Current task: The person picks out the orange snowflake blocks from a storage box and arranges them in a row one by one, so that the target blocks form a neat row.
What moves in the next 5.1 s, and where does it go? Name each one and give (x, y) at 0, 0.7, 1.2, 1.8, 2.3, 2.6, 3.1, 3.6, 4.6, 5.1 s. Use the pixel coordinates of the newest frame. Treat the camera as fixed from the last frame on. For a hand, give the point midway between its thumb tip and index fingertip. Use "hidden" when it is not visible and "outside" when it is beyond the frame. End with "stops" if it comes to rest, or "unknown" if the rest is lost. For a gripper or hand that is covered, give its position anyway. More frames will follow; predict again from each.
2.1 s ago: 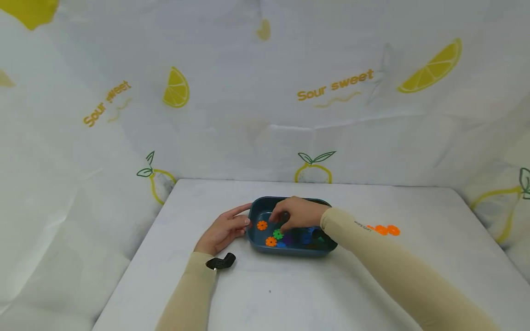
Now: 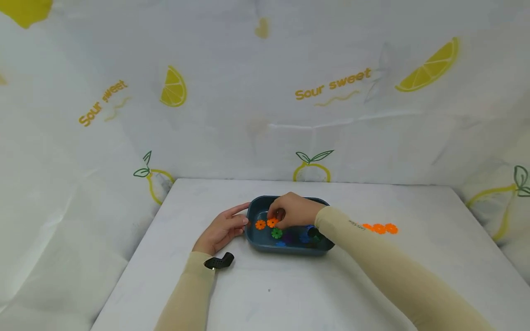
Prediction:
orange snowflake block: (272, 222) (328, 209) (378, 214) (402, 224) (401, 226) stops
right hand: (277, 225) (335, 211) (384, 217) (409, 227) (408, 229) (409, 229) (408, 229) (408, 229) (354, 202) (295, 205)

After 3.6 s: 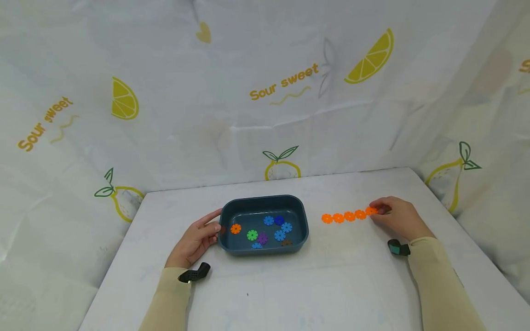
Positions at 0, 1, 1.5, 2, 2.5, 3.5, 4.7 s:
orange snowflake block: (235, 229) (235, 229) (235, 229) (235, 229) (235, 228) (237, 222) (319, 197)
right hand: (377, 213) (323, 195) (266, 204) (247, 226) (240, 232) (242, 224) (327, 200)

